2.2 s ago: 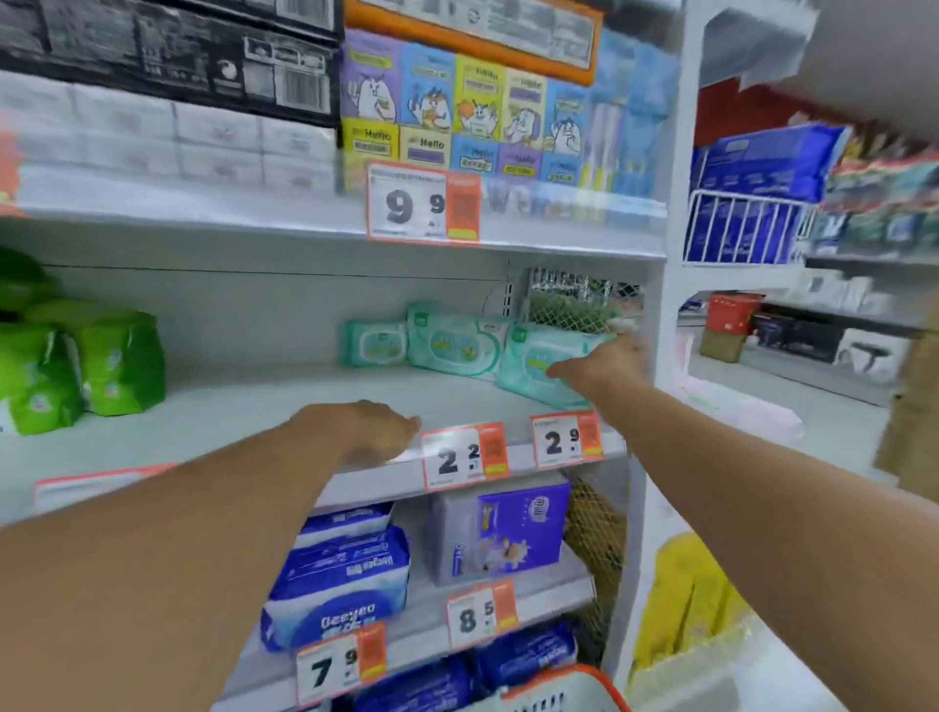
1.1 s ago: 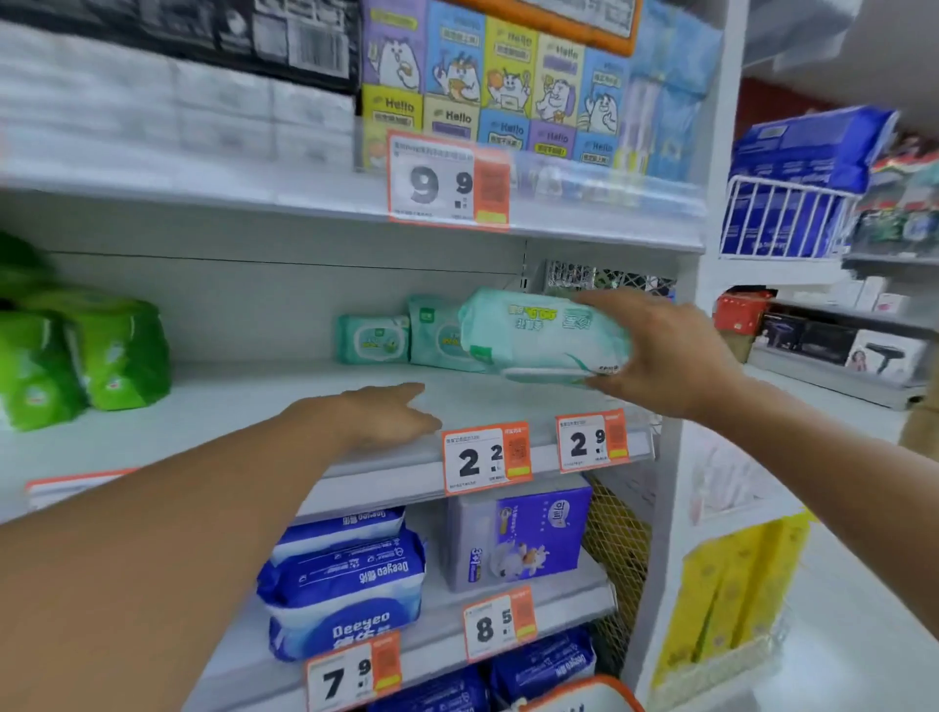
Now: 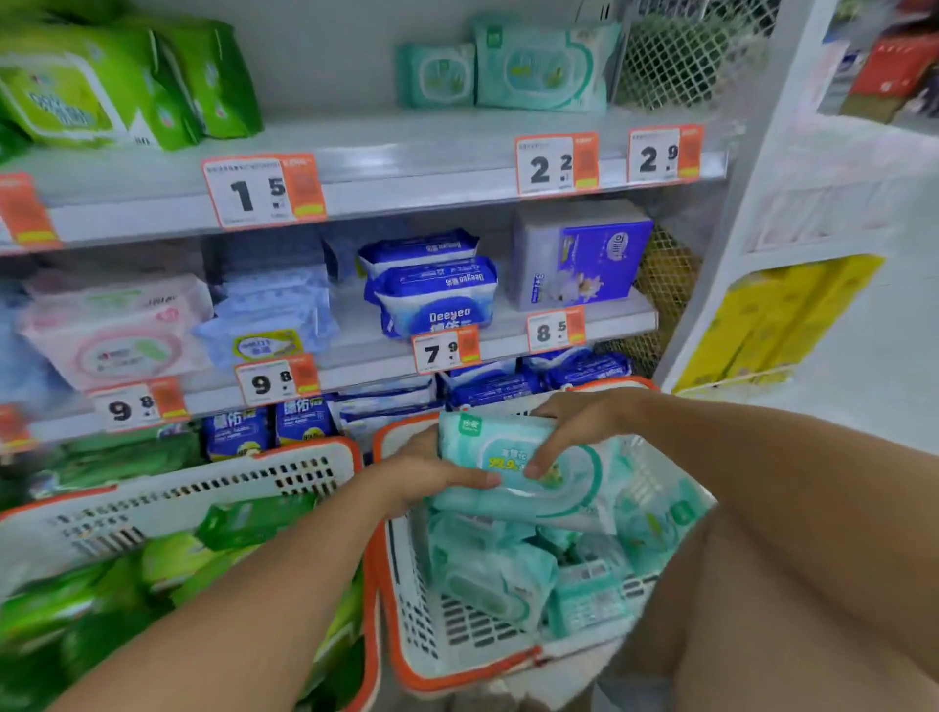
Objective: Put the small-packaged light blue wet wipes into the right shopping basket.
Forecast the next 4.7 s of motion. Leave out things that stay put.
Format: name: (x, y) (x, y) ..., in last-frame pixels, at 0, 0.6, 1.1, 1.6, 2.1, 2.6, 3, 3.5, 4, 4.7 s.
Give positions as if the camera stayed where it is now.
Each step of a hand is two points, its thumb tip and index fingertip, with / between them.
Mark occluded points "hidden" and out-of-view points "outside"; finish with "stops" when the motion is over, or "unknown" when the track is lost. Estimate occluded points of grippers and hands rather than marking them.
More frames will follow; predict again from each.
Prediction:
large light blue wipes pack: (525, 470) hidden hidden hidden hidden (531, 556) stops
large light blue wipes pack: (543, 66) (543, 66) (531, 56) (521, 46) (548, 123) (512, 407) (609, 517) stops
small light blue lidded wipes pack: (439, 75) (439, 75) (439, 75) (439, 75) (439, 75) (439, 75) (439, 75) (439, 75) (439, 75) (407, 50)
left hand: (503, 489)/(493, 448) (458, 81)/(449, 54) (417, 149)/(407, 133) (418, 147)/(404, 132) (513, 134)/(499, 119) (490, 400)/(453, 366) (531, 465)/(519, 429) (391, 109)/(396, 89) (368, 154)/(351, 131) (361, 91)/(337, 66)
right hand: (526, 478)/(521, 455) (560, 25)/(569, 3) (531, 67)/(562, 74) (537, 34)/(557, 46) (627, 150)/(572, 162) (520, 356)/(515, 376) (628, 399)/(628, 391) (512, 146)/(511, 119) (407, 117)/(437, 33) (409, 61)/(415, 52)

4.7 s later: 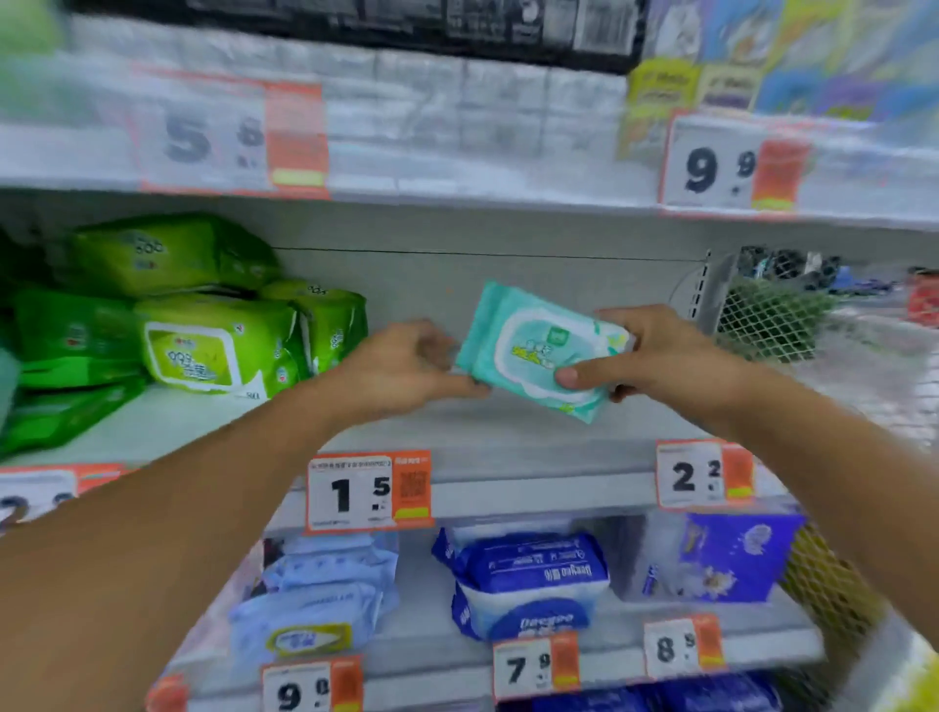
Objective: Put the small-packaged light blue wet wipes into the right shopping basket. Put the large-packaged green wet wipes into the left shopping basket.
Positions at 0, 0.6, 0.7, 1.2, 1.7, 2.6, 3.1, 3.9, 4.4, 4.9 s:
small light blue lidded wipes pack: (540, 351) outside outside outside stops
flat light blue wipes pouch: hidden hidden hidden outside outside outside outside (61, 695) (199, 662) outside
left hand: (498, 406)/(467, 361) outside outside (375, 691)/(385, 660) outside outside outside outside outside outside
right hand: (563, 392)/(561, 370) outside outside outside (27, 476)/(108, 404) outside outside (19, 565)/(7, 578) (150, 570)/(146, 574) (132, 593)/(124, 606)

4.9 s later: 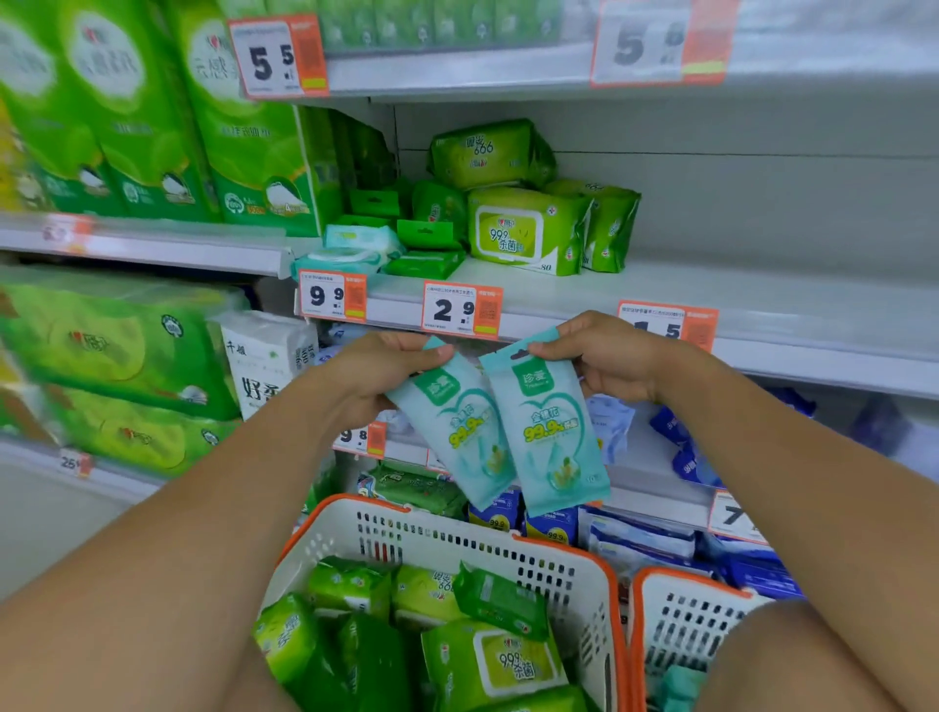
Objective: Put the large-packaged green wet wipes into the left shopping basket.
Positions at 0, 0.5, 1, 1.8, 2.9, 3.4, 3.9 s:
flat light blue wipes pouch: (459, 423) (753, 599) hidden hidden hidden hidden hidden
flat light blue wipes pouch: (546, 424) (879, 623) hidden hidden hidden hidden hidden
small light blue lidded wipes pack: (337, 263) (337, 263) (337, 263) (351, 263) (475, 323) (544, 415) (706, 446)
small light blue lidded wipes pack: (362, 238) (362, 238) (362, 238) (360, 240) (566, 253) (676, 342) (875, 429)
left hand: (452, 354)/(456, 362) (762, 531)/(773, 542) (510, 243)/(513, 229) (341, 261)/(317, 252) (516, 343)/(443, 286) (556, 425)/(531, 397) (712, 460)/(683, 418)
right hand: (532, 354)/(520, 363) (819, 529)/(829, 547) (561, 253)/(563, 241) (393, 266)/(381, 228) (596, 261)/(578, 246) (716, 358)/(701, 331) (913, 452)/(909, 418)

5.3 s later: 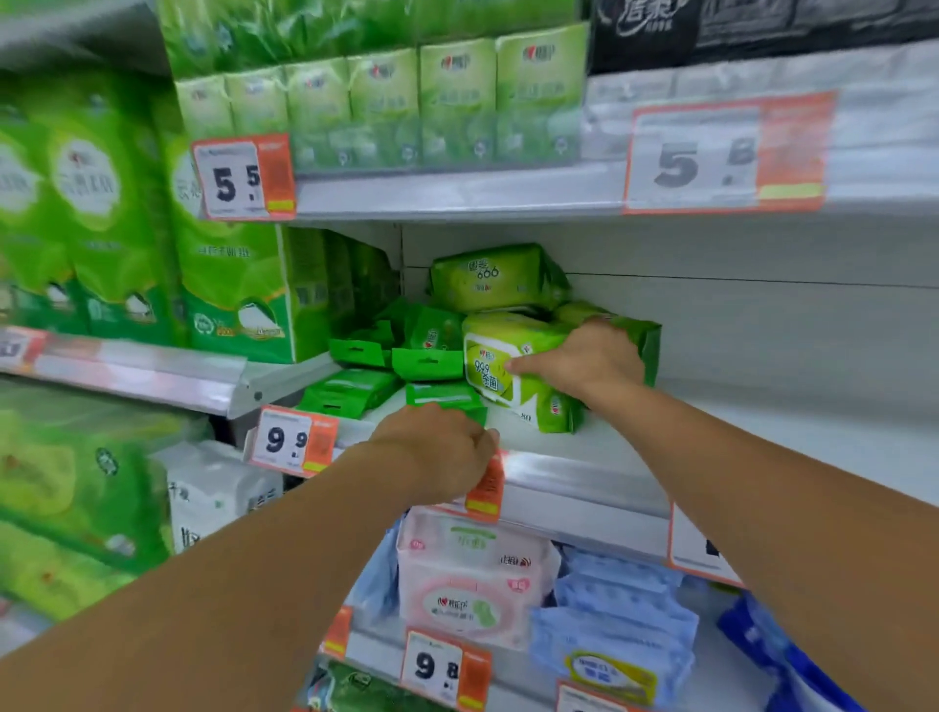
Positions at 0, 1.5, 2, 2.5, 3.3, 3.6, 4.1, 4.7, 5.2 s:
large green wipes pack: (519, 370) outside outside stops
large green wipes pack: (628, 335) (628, 335) (628, 335) (586, 357) (395, 607) outside outside outside outside
large green wipes pack: (496, 279) (496, 279) (496, 279) (496, 279) (496, 279) (496, 279) (496, 279) (496, 279) (551, 358)
left hand: (499, 421)/(477, 445) outside (467, 464)/(455, 426) (521, 429)/(512, 448) (289, 550)/(320, 500) (213, 650)/(244, 610) outside (273, 646)/(267, 618) (481, 435)/(462, 448)
right hand: (503, 361)/(566, 359) outside (579, 429)/(632, 387) (561, 344)/(648, 312) (441, 595)/(435, 517) (355, 660)/(362, 595) outside/(350, 697) (398, 599)/(396, 611) (519, 391)/(609, 323)

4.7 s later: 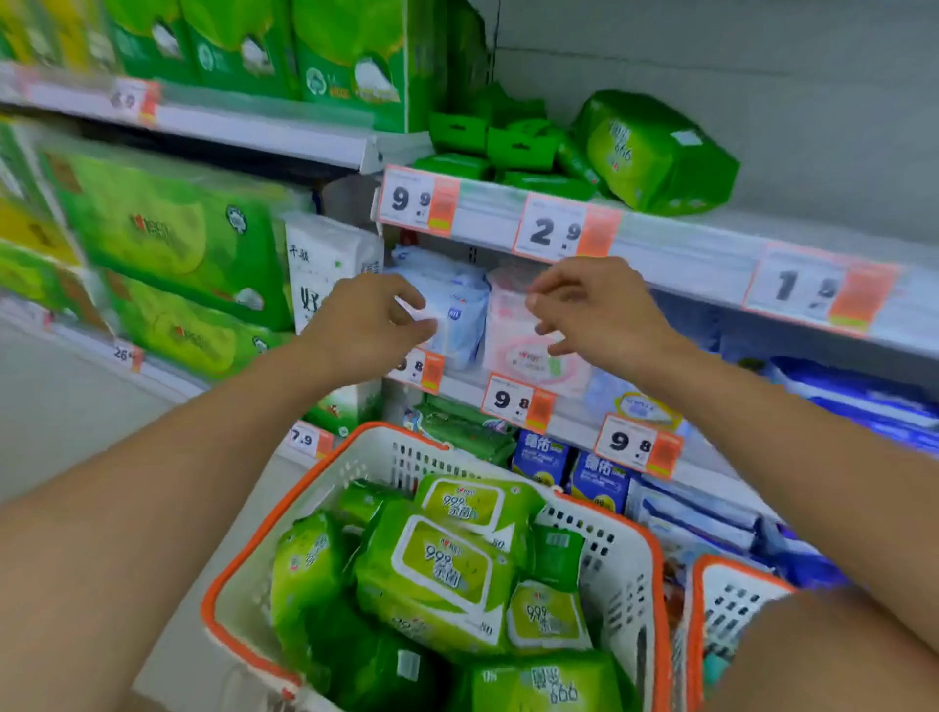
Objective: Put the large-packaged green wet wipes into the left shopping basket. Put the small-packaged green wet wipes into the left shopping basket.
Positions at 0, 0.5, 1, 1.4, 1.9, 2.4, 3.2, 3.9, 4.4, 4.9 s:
large green wipes pack: (653, 153) (646, 158) (722, 118) (577, 249) (395, 423) (359, 481) stops
small green wipes pouch: hidden hidden hidden hidden hidden hidden hidden (535, 152) (525, 168) (401, 36)
bunch of small green wipes pouches: hidden hidden hidden hidden hidden hidden (517, 147) (633, 109) (613, 146) (663, 33)
left hand: (439, 325)/(428, 312) (592, 204)/(567, 222) (607, 204)/(578, 205) (549, 222)/(531, 172) (341, 453)/(332, 425) (342, 442)/(312, 443) (498, 189)/(468, 201) (557, 101)/(571, 102) (490, 195)/(514, 154) (376, 28)/(367, 48)
right hand: (533, 302)/(532, 309) (626, 175)/(720, 121) (784, 85)/(741, 115) (719, 121)/(631, 216) (406, 451)/(411, 424) (414, 434)/(402, 422) (499, 193)/(525, 139) (644, 165)/(637, 145) (585, 209)/(587, 152) (610, 115)/(614, 81)

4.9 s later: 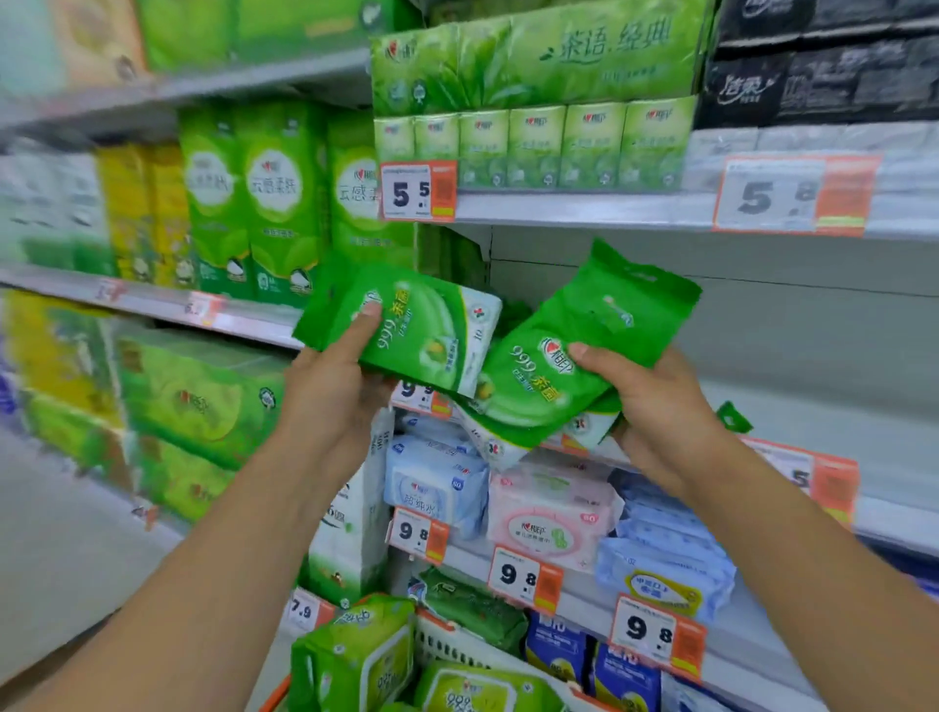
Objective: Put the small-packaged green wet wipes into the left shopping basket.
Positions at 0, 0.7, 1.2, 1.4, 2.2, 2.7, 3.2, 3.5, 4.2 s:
small green wipes pouch: (402, 323) outside outside hidden hidden hidden hidden hidden hidden
bunch of small green wipes pouches: (578, 349) (583, 677) outside outside stops
small green wipes pouch: hidden (680, 412) (680, 412) (680, 412) (563, 338) (505, 364) (425, 456) (384, 559) outside
small green wipes pouch: hidden (618, 379) (618, 379) (618, 379) (618, 379) (606, 371) (537, 418) (511, 558) outside
left hand: (387, 304)/(382, 307) (458, 634)/(441, 647) (517, 590)/(500, 608) (544, 507)/(536, 492) (562, 379)/(543, 293) (514, 367)/(517, 366) (421, 460)/(427, 452) (388, 550)/(386, 493) outside
right hand: (568, 352)/(569, 327) (562, 622)/(555, 608) (593, 699)/(591, 675) (612, 456)/(619, 445) (552, 312)/(547, 315) (610, 361)/(626, 371) (561, 362)/(553, 380) (533, 479)/(520, 486) (472, 646)/(479, 651)

